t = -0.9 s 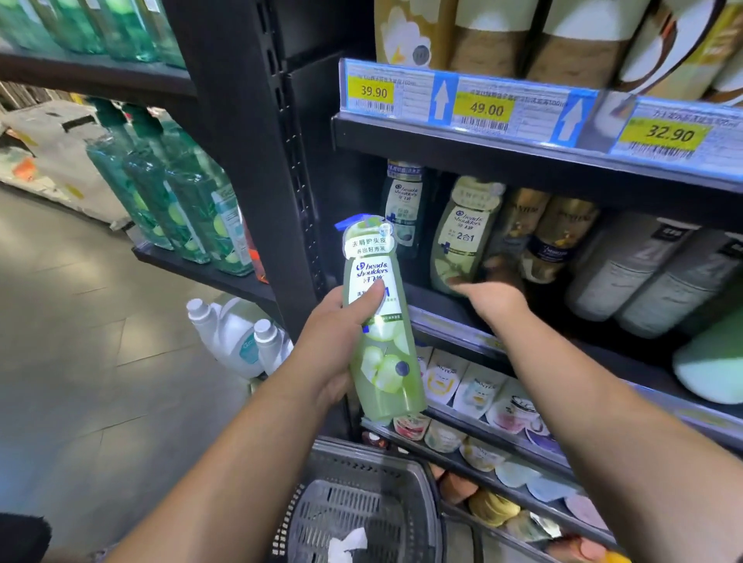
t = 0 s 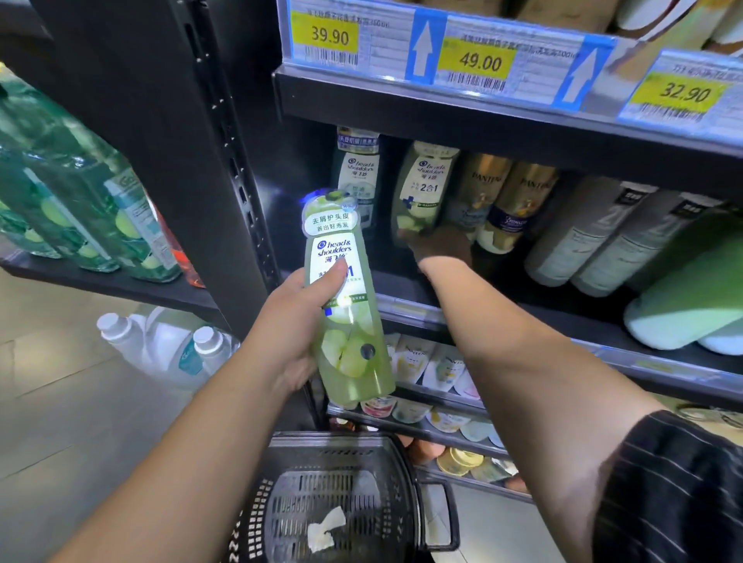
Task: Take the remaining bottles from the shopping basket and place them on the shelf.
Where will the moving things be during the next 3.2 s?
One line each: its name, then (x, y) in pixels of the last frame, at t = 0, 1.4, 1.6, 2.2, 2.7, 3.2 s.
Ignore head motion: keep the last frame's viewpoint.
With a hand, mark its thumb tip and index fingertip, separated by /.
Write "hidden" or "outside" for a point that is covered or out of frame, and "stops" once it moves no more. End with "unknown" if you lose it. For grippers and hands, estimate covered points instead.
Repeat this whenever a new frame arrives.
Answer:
green Head & Shoulders shampoo bottle: (345, 302) (382, 248) (386, 236) (413, 222) (424, 216) (421, 208)
left hand: (347, 261)/(355, 263) (384, 226)/(382, 229) (388, 214)/(384, 216) (419, 211)/(402, 189) (407, 235)/(393, 209) (395, 246)/(398, 216)
right hand: (399, 229)/(424, 239) (410, 244)/(404, 265) (406, 277)/(406, 262) (411, 265)/(429, 229) (415, 256)/(436, 244) (417, 245)/(429, 262)

